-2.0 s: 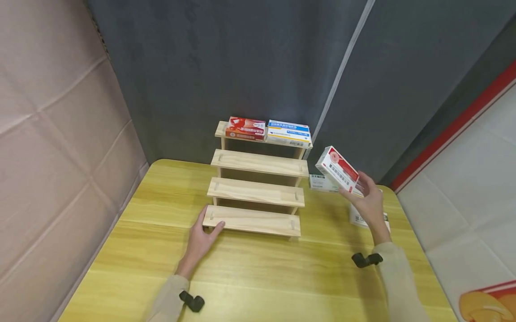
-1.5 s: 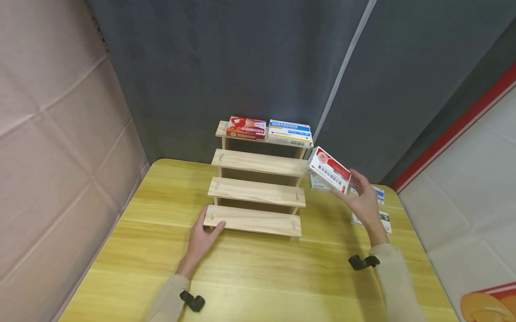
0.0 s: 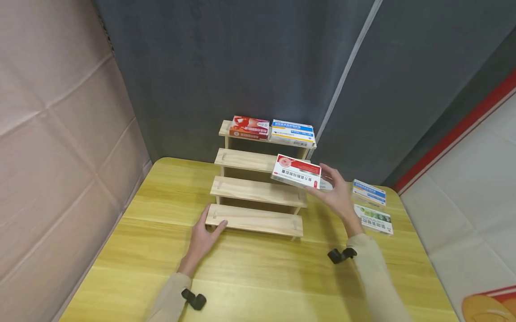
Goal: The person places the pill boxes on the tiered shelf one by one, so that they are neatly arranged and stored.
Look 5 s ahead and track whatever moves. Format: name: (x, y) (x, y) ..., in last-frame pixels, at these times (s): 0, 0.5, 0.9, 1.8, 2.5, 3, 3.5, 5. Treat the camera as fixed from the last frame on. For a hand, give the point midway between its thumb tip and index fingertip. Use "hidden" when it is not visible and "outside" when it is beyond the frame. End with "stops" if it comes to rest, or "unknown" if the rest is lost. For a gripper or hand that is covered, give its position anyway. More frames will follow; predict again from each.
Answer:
red and white pill box: (296, 172) (286, 168) (275, 165) (253, 157) (248, 158) stops
right hand: (315, 177) (302, 172) (292, 169) (267, 159) (263, 158) (266, 160) (274, 164) (306, 174)

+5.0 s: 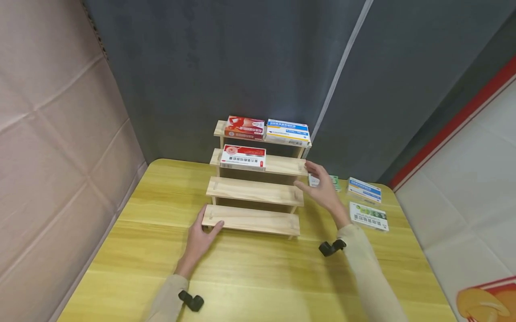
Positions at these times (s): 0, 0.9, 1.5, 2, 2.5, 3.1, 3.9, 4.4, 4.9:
right hand: (301, 173) (327, 180) (346, 186) (354, 195) (360, 202) (365, 212) (370, 218) (372, 222) (375, 225)

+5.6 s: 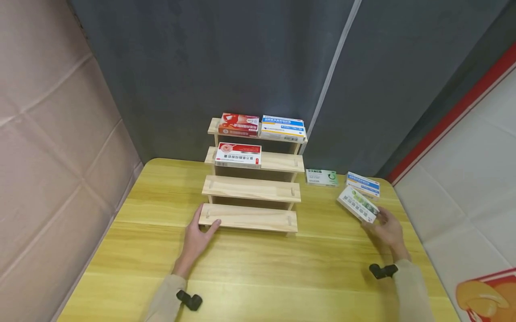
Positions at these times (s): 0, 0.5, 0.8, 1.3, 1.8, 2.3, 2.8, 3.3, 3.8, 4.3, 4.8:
white pill box with green picture strip: (358, 205) (354, 194) (351, 188) (345, 181) (333, 175) (321, 172) (308, 170) (301, 165) (291, 163) (285, 161) (284, 160)
right hand: (373, 217) (370, 206) (366, 201) (360, 193) (349, 188) (337, 184) (325, 178) (317, 171) (308, 167) (303, 163) (303, 162)

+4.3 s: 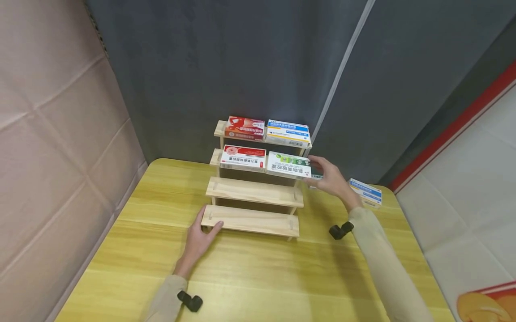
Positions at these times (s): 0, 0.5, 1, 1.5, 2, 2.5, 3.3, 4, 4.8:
white and green pill box with ring logo: (322, 182) (322, 182) (322, 182) (322, 182) (322, 182) (325, 181) (321, 186) (317, 187) (315, 192)
right hand: (307, 168) (307, 167) (321, 171) (333, 175) (335, 178) (335, 183) (334, 190) (328, 194) (326, 202)

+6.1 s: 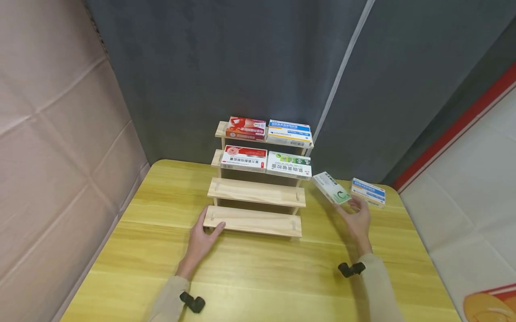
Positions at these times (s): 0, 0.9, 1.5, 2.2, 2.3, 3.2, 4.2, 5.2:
white and green pill box with ring logo: (331, 189) (342, 182) (344, 178) (326, 178) (321, 178) (293, 187) (257, 198) (241, 189)
right hand: (345, 201) (357, 197) (360, 195) (344, 194) (340, 194) (312, 201) (276, 204) (259, 192)

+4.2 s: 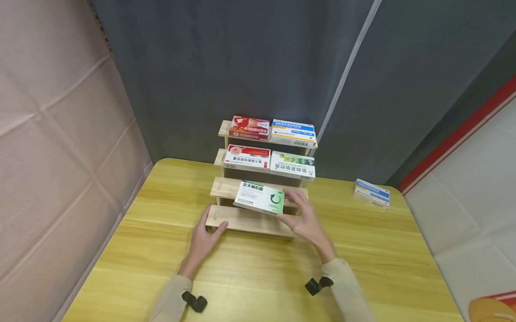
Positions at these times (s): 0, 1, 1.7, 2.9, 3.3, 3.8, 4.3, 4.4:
white and green pill box with ring logo: (260, 198) (244, 189) stops
right hand: (279, 204) (261, 192) (261, 192) (299, 201) (315, 201) (337, 200) (355, 200) (357, 201)

